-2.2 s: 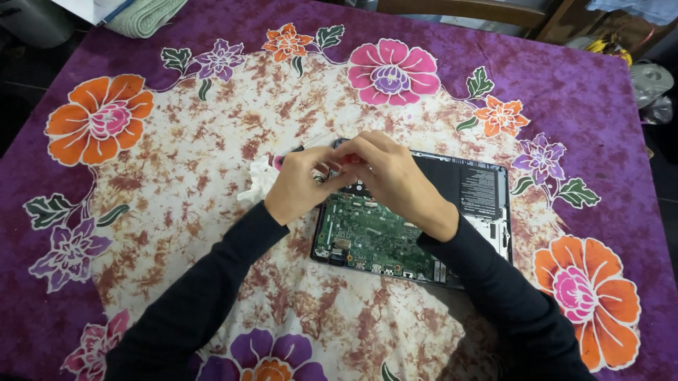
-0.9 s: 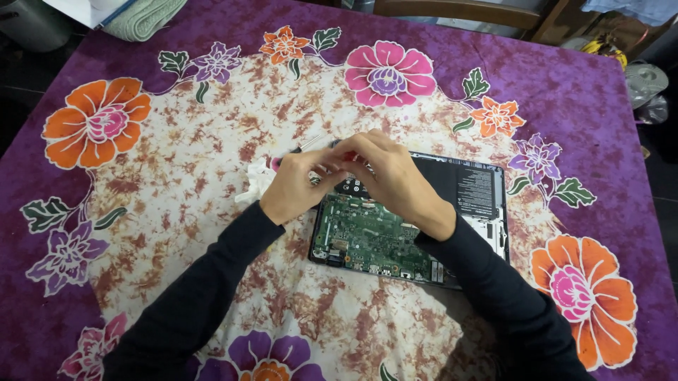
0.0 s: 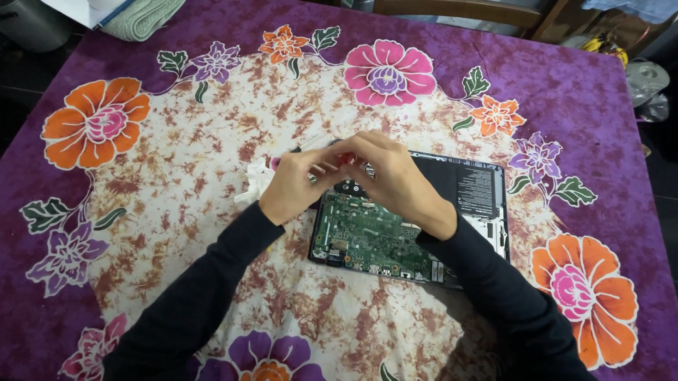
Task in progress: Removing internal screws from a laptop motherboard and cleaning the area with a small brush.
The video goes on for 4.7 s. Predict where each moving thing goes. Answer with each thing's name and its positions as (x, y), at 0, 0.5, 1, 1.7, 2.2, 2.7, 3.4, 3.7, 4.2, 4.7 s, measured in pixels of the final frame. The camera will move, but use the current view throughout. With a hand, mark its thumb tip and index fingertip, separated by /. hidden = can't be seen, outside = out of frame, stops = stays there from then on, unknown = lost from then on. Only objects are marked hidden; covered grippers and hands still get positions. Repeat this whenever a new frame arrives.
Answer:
right hand: (340, 167)/(329, 154) (341, 167)/(335, 154) (346, 165)/(339, 156) (337, 169)/(335, 156) (343, 168)/(337, 158) (348, 165)/(337, 155) (344, 166)/(342, 157) stops

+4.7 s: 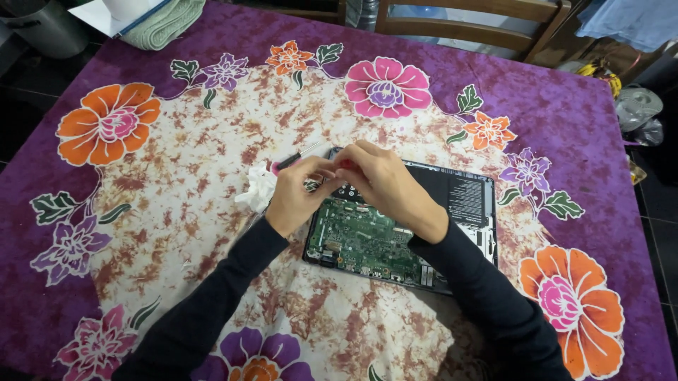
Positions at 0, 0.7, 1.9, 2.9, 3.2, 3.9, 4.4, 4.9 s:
right hand: (339, 172)/(336, 164) (341, 177)/(341, 169) (344, 177)/(340, 168) (345, 178)/(345, 173) stops

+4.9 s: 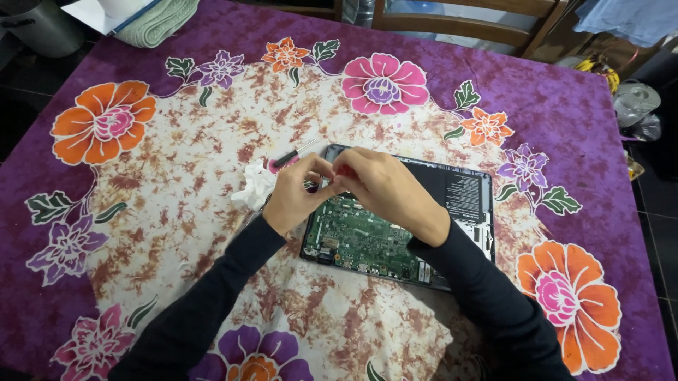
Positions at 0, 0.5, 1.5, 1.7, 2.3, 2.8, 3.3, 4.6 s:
red-handled screwdriver: (343, 173) (359, 156) (340, 170) (340, 169) (343, 174) (341, 175) stops
left hand: (347, 181)/(335, 177) (334, 187)/(333, 179) (325, 189)/(328, 185) (326, 188)/(328, 185) (334, 190)/(331, 186) (341, 185)/(336, 180) stops
right hand: (337, 181)/(340, 173) (354, 159)/(356, 150) (336, 174)/(338, 169) (336, 173)/(338, 169) (338, 182)/(343, 173) (336, 176)/(343, 174) (339, 171)/(343, 171) (334, 172)/(339, 182)

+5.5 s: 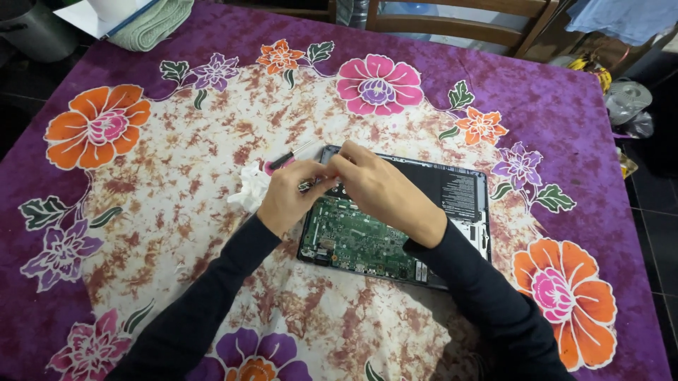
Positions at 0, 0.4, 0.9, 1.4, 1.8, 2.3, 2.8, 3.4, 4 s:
red-handled screwdriver: (334, 177) (334, 177) (335, 176) (336, 179) (362, 150) (371, 152) (351, 164) stops
left hand: (340, 182)/(333, 176) (340, 182)/(333, 176) (342, 186)/(330, 176) (340, 186)/(334, 180) (329, 176)/(331, 167) (324, 171)/(323, 165) (337, 178)/(337, 171) (337, 177)/(336, 173) (356, 197)/(352, 187)
right hand: (340, 175)/(333, 173) (338, 174)/(335, 172) (335, 180)/(336, 174) (345, 177)/(337, 177) (364, 148)/(364, 139) (364, 152)/(368, 145) (346, 166)/(352, 159) stops

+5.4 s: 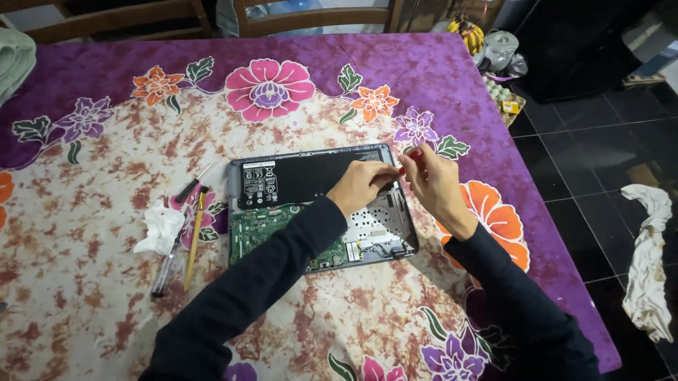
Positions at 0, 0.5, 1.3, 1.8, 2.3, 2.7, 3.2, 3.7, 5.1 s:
left hand: (393, 175)/(402, 173) (394, 175)/(401, 176) (396, 181)/(402, 173) (402, 178)/(404, 172) (405, 176)/(409, 162) stops

